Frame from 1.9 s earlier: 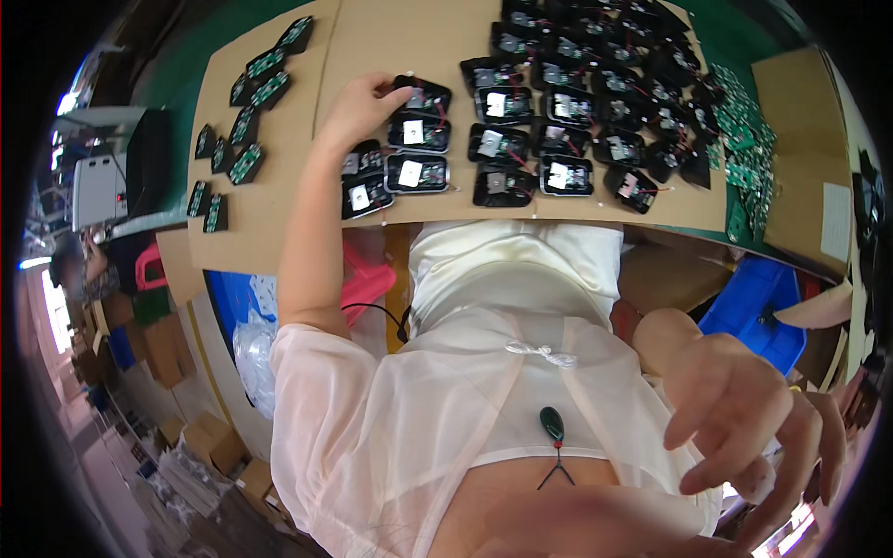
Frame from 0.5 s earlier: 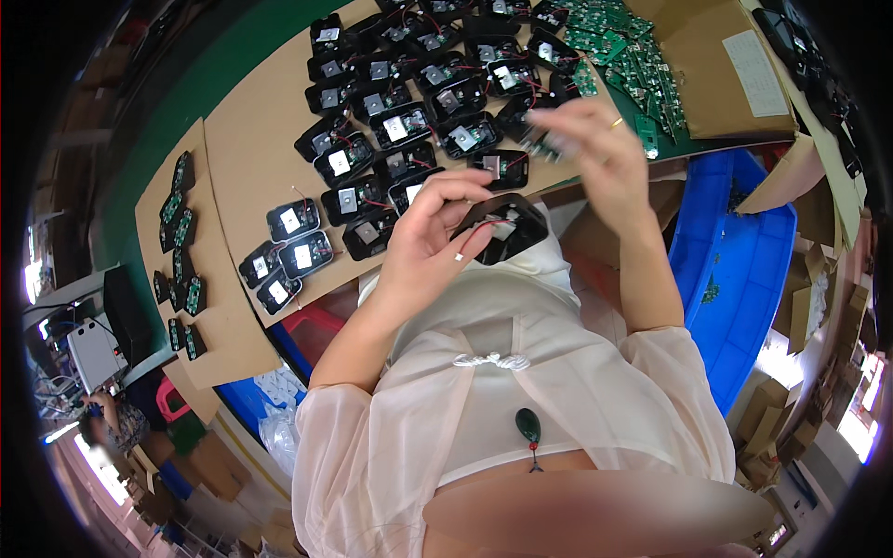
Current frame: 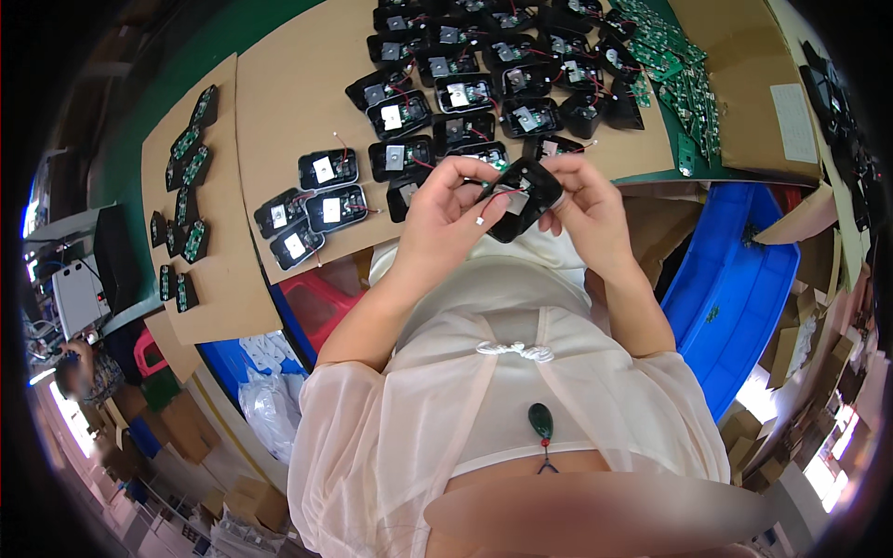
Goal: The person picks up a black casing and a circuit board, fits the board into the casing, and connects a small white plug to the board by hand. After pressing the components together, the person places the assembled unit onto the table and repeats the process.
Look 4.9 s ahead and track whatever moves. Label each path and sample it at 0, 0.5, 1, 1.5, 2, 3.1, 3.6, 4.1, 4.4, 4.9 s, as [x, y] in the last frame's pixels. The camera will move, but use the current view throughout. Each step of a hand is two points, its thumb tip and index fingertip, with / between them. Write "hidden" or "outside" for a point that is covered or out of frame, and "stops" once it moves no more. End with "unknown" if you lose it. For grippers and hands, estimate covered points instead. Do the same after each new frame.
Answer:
black plastic casing: [518, 199] [484, 185] [485, 205] [478, 218] [479, 219] [473, 204] [462, 210] [471, 209] stops
green circuit board: [502, 173] [499, 197] [497, 190] [493, 202] [498, 202] [490, 199] [490, 202] [497, 198] [492, 211] [493, 205]
left hand: [503, 198]/[494, 173] [479, 188]/[467, 170] [487, 197]/[469, 173] [491, 196]/[494, 189] [496, 204]/[493, 196] [489, 193]/[475, 147] [483, 196]/[476, 164] [492, 200]/[486, 169] stops
right hand: [539, 190]/[532, 177] [538, 207]/[554, 175] [531, 193]/[546, 173] [515, 208]/[505, 181] [510, 212]/[502, 189] [517, 205]/[520, 189] [525, 218]/[510, 204] [528, 235]/[514, 217] [522, 227]/[514, 213] [525, 221]/[515, 211]

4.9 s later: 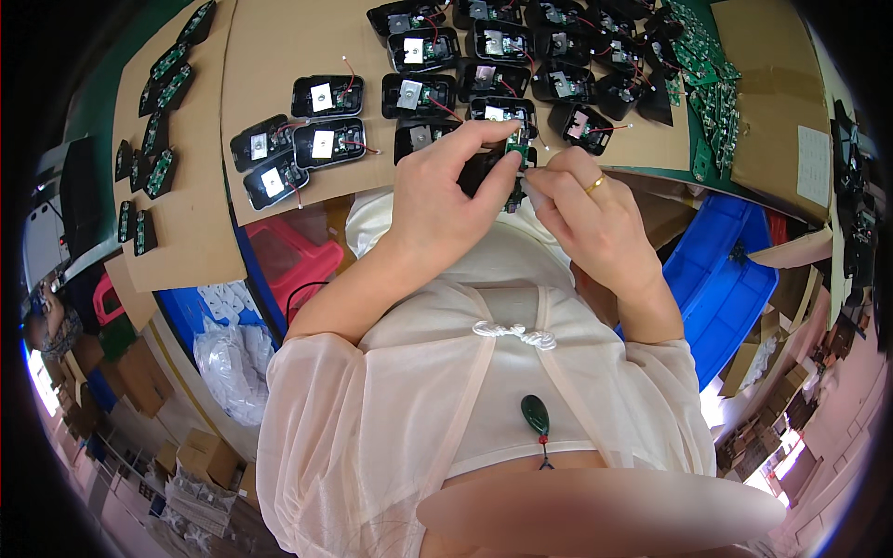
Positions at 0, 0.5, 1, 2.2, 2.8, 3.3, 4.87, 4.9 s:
black plastic casing: [486, 170] [479, 168] [477, 156] [473, 159] [467, 150] [469, 175] [486, 157] [486, 157]
green circuit board: [515, 166] [506, 166] [503, 152] [506, 157] [503, 148] [508, 167] [510, 156] [511, 156]
left hand: [514, 161]/[511, 130] [501, 157]/[506, 128] [493, 144]/[495, 113] [502, 143]/[501, 113] [498, 130]/[500, 92] [502, 153]/[502, 110] [505, 134]/[506, 111] [505, 136]/[506, 112]
right hand: [544, 189]/[539, 177] [532, 191]/[523, 175] [513, 188]/[545, 111] [523, 168]/[527, 158] [532, 164]/[528, 146] [536, 181]/[535, 166] [536, 153]/[530, 147] [537, 153]/[530, 147]

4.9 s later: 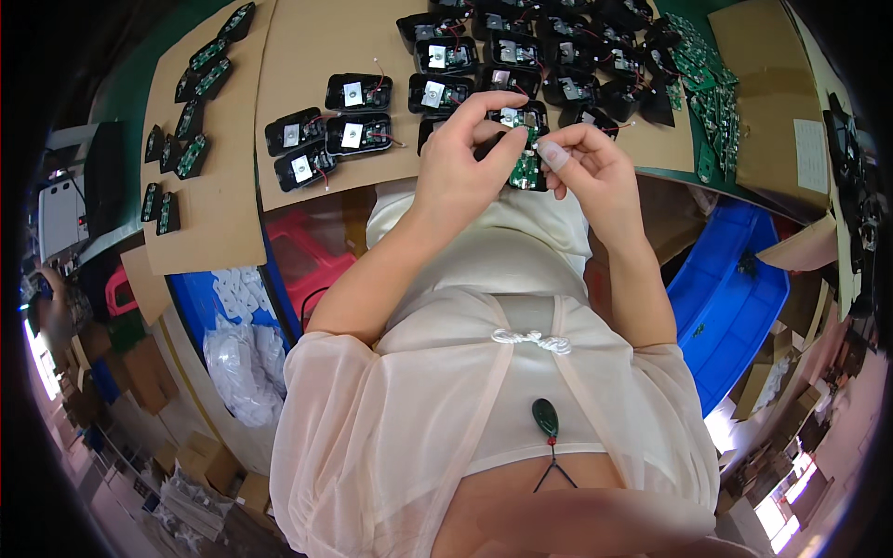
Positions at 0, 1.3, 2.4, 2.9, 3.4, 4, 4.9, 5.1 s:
black plastic casing: [502, 151] [481, 152] [507, 143] [525, 144] [520, 153] [496, 124] [422, 129] [401, 129]
green circuit board: [525, 151] [516, 151] [523, 142] [535, 138] [513, 184] [505, 127] [429, 122] [402, 125]
left hand: [519, 131]/[520, 111] [506, 142]/[506, 116] [519, 142]/[522, 121] [523, 163]/[530, 122] [505, 165]/[510, 129] [492, 140]/[482, 108] [453, 148]/[426, 107] [424, 135]/[402, 104]
right hand: [548, 147]/[542, 144] [540, 176]/[543, 160] [545, 166]/[545, 113] [545, 146]/[539, 114] [533, 199]/[544, 154] [529, 151]/[526, 132] [479, 156]/[461, 127] [457, 160]/[432, 132]

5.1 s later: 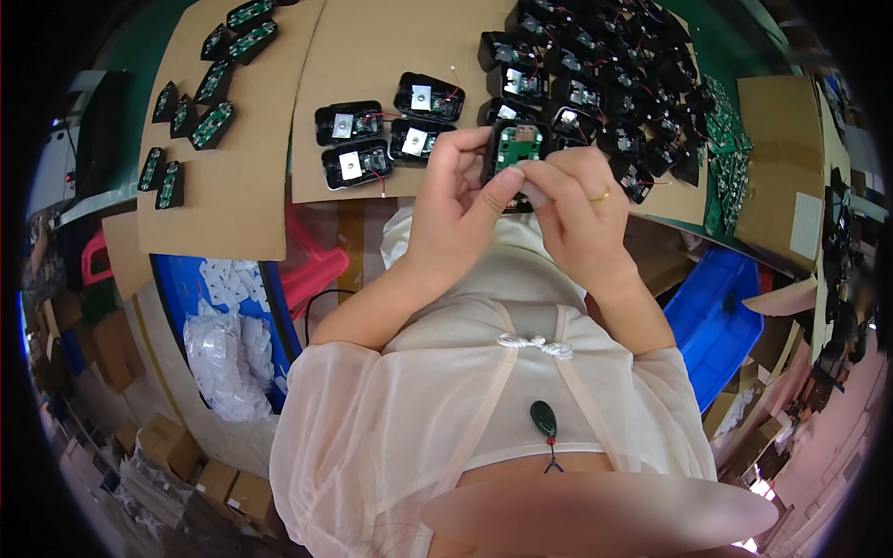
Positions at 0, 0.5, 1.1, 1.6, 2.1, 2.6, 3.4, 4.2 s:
black plastic casing: [513, 162] [321, 87] [262, 63] [429, 113] [420, 135] [194, 189] [192, 181] [192, 181]
green circuit board: [518, 159] [322, 86] [265, 62] [429, 113] [418, 135] [194, 187] [188, 180] [188, 180]
black plastic casing: [511, 52] [511, 52] [511, 52] [511, 52] [511, 52] [511, 52] [498, 42] [601, 160]
left hand: [517, 166]/[493, 126] [315, 76]/[314, 68] [257, 53]/[255, 48] [418, 108]/[407, 86] [411, 134]/[394, 99] [180, 180]/[180, 186] [491, 53]/[466, 24] [568, 183]/[576, 126]
right hand: [532, 194]/[526, 166] [547, 186]/[548, 155] [547, 191]/[542, 180] [438, 137]/[446, 79] [429, 154]/[424, 95] [509, 159]/[488, 141] [629, 184]/[612, 169] [669, 191]/[686, 171]

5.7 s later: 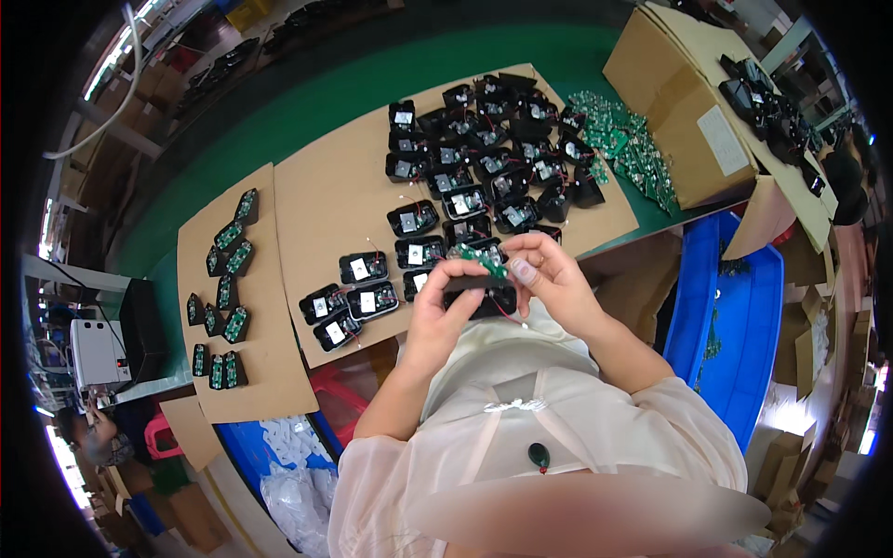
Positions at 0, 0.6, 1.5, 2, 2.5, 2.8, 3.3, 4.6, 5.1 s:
black plastic casing: [479, 294] [474, 301] [440, 255] [443, 263] [457, 273] [456, 278] [473, 281] stops
green circuit board: [481, 259] [486, 255] [480, 216] [466, 236] [473, 264] [473, 277] [491, 281] stops
left hand: [481, 291]/[479, 273] [476, 296]/[477, 279] [437, 246]/[435, 226] [441, 251]/[437, 230] [470, 260]/[465, 240] [463, 272]/[457, 240] [488, 272]/[485, 262] [490, 274]/[486, 251] [485, 274]/[479, 251]
right hand: [516, 261]/[505, 249] [503, 257]/[502, 251] [513, 231]/[521, 209] [498, 246]/[506, 225] [497, 260]/[495, 236] [500, 269]/[502, 258] [513, 272]/[507, 260] [519, 288]/[517, 276] [516, 287]/[508, 274]

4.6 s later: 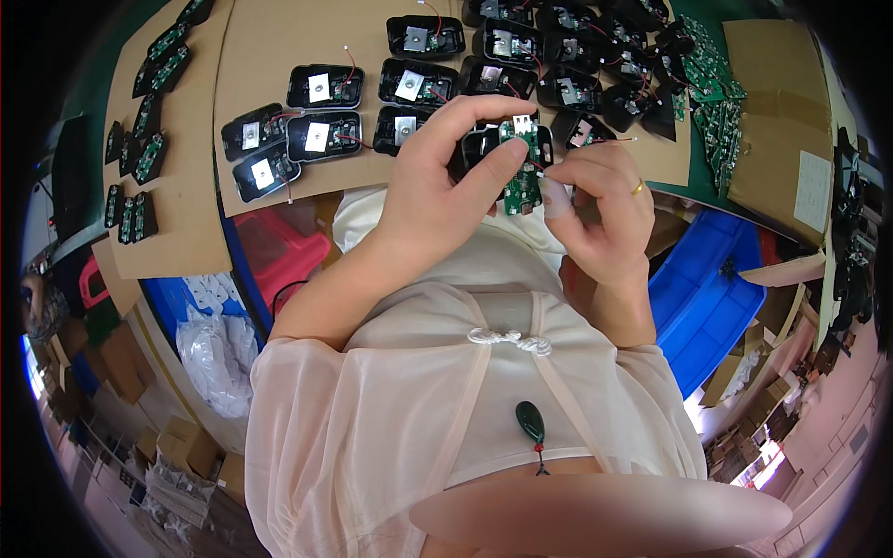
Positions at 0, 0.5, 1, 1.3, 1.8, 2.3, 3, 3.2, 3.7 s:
black plastic casing: [495, 151] [492, 149] [496, 150] [503, 155] [502, 156] [497, 149] [500, 146] [507, 133] [506, 156]
green circuit board: [520, 165] [517, 160] [522, 160] [530, 156] [529, 157] [524, 155] [516, 141] [515, 134] [505, 188]
left hand: [522, 150]/[528, 114] [515, 146]/[519, 109] [521, 148]/[526, 111] [528, 144]/[536, 110] [528, 141]/[536, 107] [523, 140]/[531, 105] [519, 129]/[525, 95] [514, 155]/[509, 86] [482, 162]/[491, 123]
right hand: [548, 184]/[560, 172] [544, 180]/[550, 163] [550, 184]/[552, 162] [543, 184]/[551, 166] [548, 184]/[555, 168] [537, 174]/[549, 155] [525, 147]/[538, 97] [530, 138]/[535, 89] [534, 207]/[554, 146]

